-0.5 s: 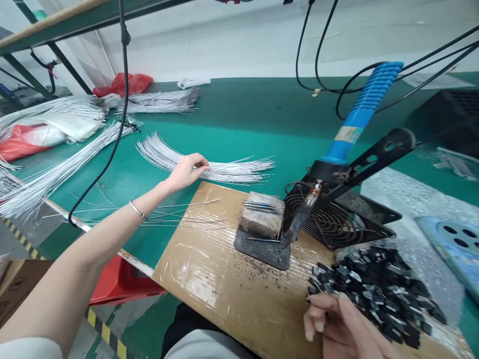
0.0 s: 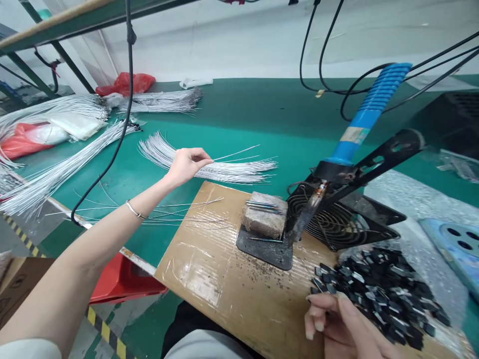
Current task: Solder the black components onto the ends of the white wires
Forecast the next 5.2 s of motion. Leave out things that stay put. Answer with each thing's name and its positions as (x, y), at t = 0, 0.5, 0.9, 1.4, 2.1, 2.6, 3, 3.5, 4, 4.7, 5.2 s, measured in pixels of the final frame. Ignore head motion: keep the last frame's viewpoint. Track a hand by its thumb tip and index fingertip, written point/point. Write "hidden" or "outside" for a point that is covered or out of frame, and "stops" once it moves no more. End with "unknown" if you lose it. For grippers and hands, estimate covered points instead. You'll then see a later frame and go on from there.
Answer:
pair of white wires: (201, 162) (191, 199) (195, 236) (192, 233) (187, 231) (188, 231) (188, 232) (187, 233) (184, 233) (179, 237) (179, 237)
thin solder wire: hidden hidden (302, 325) (312, 329) (317, 331) (322, 333) (322, 334) (311, 318) (327, 340) stops
left hand: (213, 160)/(210, 164) (202, 203)/(196, 206) (204, 241)/(199, 246) (201, 244)/(195, 248) (260, 277)/(252, 284) (263, 275)/(255, 279) (263, 276)/(255, 283) (263, 280)/(254, 288) (260, 277)/(255, 283) stops

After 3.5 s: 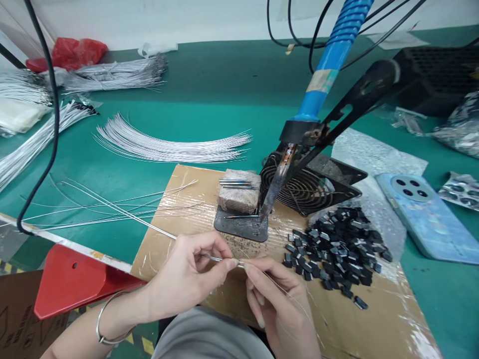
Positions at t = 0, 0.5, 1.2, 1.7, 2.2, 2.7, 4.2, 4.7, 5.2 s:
pair of white wires: (152, 227) (150, 228) (144, 233) (143, 234) (143, 235) (141, 235) (138, 239) (138, 238) (140, 212)
thin solder wire: (281, 288) (295, 306) (294, 306) (294, 306) (287, 298) (289, 298) (287, 305) (282, 305) hidden
left hand: (236, 260)/(229, 269) (234, 257)/(230, 265) (235, 256)/(230, 264) (236, 256)/(231, 262) (236, 250)/(230, 257) (233, 255)/(230, 263) (232, 251)/(228, 260) (231, 252)/(229, 260) (210, 233)/(213, 240)
right hand: (250, 266)/(242, 271) (251, 263)/(243, 271) (252, 261)/(244, 268) (252, 260)/(244, 269) (248, 261)/(240, 255) (250, 263)/(242, 259) (249, 264)/(242, 259) (248, 262)/(240, 262) (366, 267)/(312, 252)

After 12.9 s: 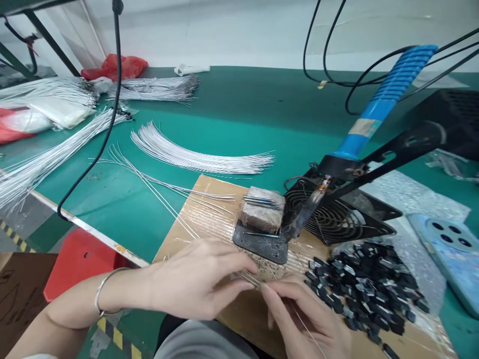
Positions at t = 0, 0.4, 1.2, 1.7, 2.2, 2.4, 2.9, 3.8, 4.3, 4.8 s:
pair of white wires: (178, 218) (184, 219) (188, 219) (182, 228) (184, 225) (183, 225) (181, 230) (176, 234) stops
thin solder wire: (307, 329) (312, 329) (321, 329) (322, 327) (322, 325) (323, 326) (321, 328) (317, 324) (318, 328) (319, 323)
left hand: (246, 284)/(256, 284) (264, 275)/(253, 280) (265, 270)/(258, 276) (266, 275)/(257, 282) (267, 276)/(255, 282) (264, 272)/(253, 280) (264, 270)/(255, 279) (264, 267)/(255, 275) (262, 267)/(254, 278) (260, 268)/(253, 277)
right hand: (264, 286)/(263, 303) (295, 285)/(276, 283) (277, 280)/(268, 275) (279, 281)/(270, 276) (278, 283)/(268, 279) (278, 282)/(269, 281) (279, 279)/(270, 279) (278, 278)/(267, 271) (275, 279)/(267, 278) (275, 280)/(267, 277)

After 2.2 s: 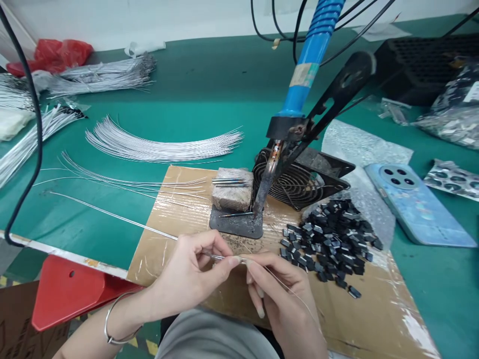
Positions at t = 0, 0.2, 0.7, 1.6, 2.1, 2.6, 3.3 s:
pair of white wires: (146, 227) (146, 228) (143, 234) (136, 240) (135, 241) (135, 239) (134, 244)
thin solder wire: (290, 293) (290, 294) (289, 296) (286, 293) (287, 297) (288, 292) (283, 299)

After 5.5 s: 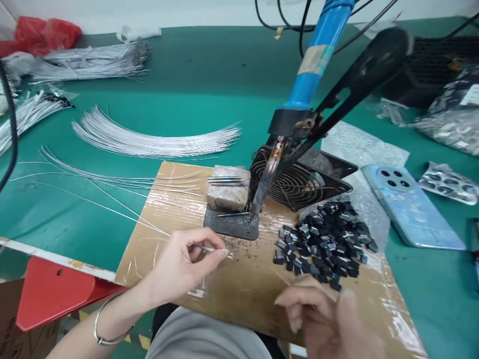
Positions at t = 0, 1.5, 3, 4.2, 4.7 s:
small black component: hidden (272, 267) (262, 259) (244, 254) (246, 251)
thin solder wire: hidden (320, 311) (311, 295) (295, 287) (293, 287)
left hand: (227, 251)/(225, 260) (227, 248)/(226, 254) (231, 245)/(232, 252) (240, 250)/(237, 259) (239, 248)/(237, 255)
right hand: (342, 290)/(289, 301) (272, 274)/(273, 267) (265, 257)/(262, 255) (251, 250)/(246, 243) (285, 255)/(264, 234)

